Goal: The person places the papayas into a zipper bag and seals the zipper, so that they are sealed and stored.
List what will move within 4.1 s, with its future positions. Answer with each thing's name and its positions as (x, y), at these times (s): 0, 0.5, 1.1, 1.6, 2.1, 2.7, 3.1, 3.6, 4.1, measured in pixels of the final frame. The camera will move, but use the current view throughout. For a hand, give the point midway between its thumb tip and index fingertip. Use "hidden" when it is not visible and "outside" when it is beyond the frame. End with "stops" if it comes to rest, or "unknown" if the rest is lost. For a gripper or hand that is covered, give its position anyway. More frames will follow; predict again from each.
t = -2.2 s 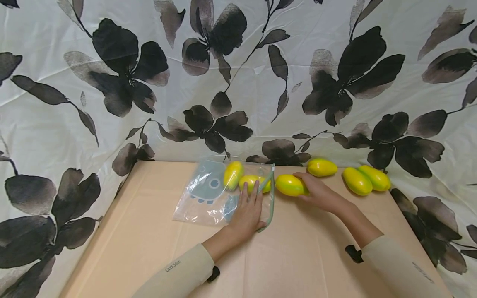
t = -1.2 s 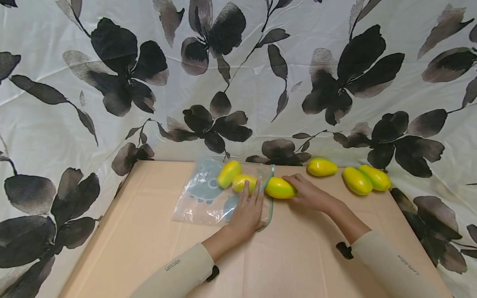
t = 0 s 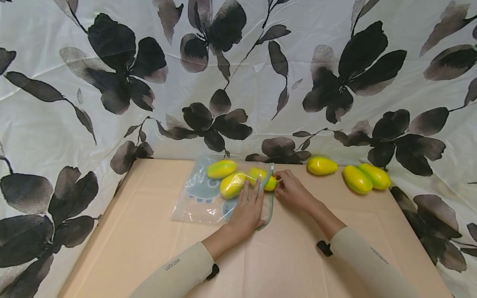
yellow-green papaya: (263, 180) (257, 175) stops
right hand: (274, 184) (270, 178) (274, 179) (292, 175) (314, 166) (322, 166) (323, 169) (318, 169) (322, 171)

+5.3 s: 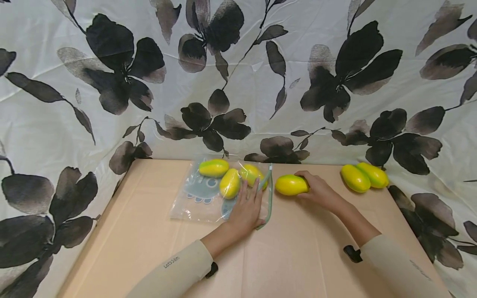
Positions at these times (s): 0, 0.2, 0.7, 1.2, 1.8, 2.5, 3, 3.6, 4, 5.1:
yellow-green papaya: (291, 185) (285, 187) (276, 190) (272, 194) (266, 198) (255, 199) (249, 195) (243, 197) stops
right hand: (296, 186) (290, 187) (279, 190) (276, 192) (270, 197) (267, 197) (264, 195) (291, 187) (323, 179) (352, 180)

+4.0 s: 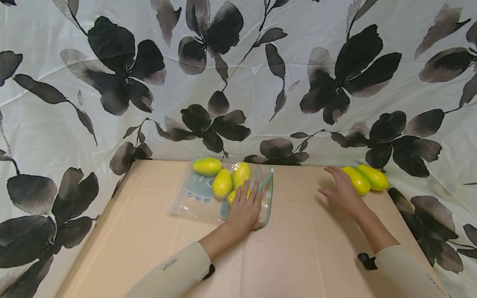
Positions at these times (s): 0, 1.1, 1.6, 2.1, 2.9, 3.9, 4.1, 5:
yellow-green papaya: (357, 180) (350, 178) (348, 180) (332, 184) (290, 196) (268, 202) (265, 202) (255, 199)
right hand: (322, 180) (351, 181) (351, 183) (337, 187) (293, 196) (270, 203) (266, 202) (265, 199)

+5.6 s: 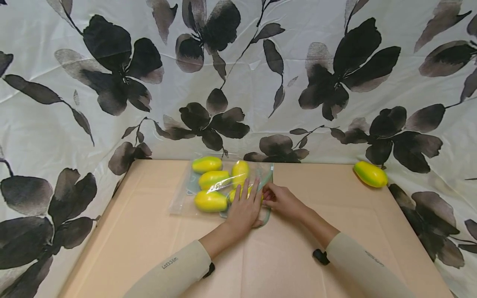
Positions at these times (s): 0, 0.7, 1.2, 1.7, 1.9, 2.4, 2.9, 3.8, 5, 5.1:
yellow-green papaya: (370, 175) (370, 175) (370, 175) (367, 174) (367, 174) (366, 174) (365, 175) (333, 180) (283, 194) (281, 194)
right hand: (261, 199) (296, 188) (346, 165) (372, 166) (375, 171) (373, 176) (369, 176) (338, 182) (289, 195) (287, 195)

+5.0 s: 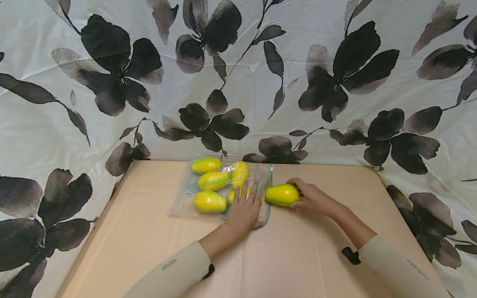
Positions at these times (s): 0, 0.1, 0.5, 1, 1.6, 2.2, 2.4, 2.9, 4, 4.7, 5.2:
yellow-green papaya: (282, 195) (280, 195) (273, 198) (269, 199) (264, 193) (257, 188) stops
left hand: (261, 207) (261, 208) (261, 208) (262, 208) (262, 208) (263, 209) (263, 209) (263, 210) (266, 211) (257, 185) (261, 162)
right hand: (288, 195) (286, 196) (278, 197) (275, 197) (272, 187) (270, 182) (270, 182) (276, 173) (273, 175) stops

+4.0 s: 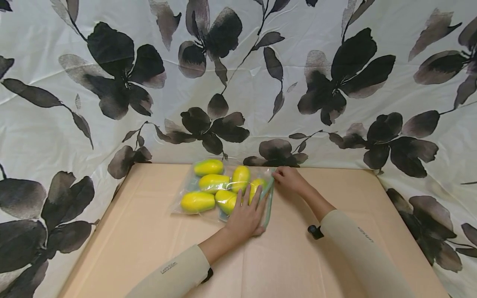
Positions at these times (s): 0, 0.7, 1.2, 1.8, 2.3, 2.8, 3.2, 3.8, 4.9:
yellow-green papaya: (198, 202) (198, 202) (198, 202) (198, 202) (204, 194) (205, 194) (206, 193) (206, 195) hidden
yellow-green papaya: (228, 202) (228, 202) (228, 202) (228, 202) (242, 199) (242, 198) (243, 198) (245, 197) (238, 201)
left hand: (266, 213) (257, 187) (261, 165) (268, 166) (265, 163) (263, 159) (260, 158) (258, 154) (256, 156)
right hand: (273, 178) (273, 176) (271, 175) (269, 172) (268, 177) (270, 189) (273, 199) (278, 213) (279, 230)

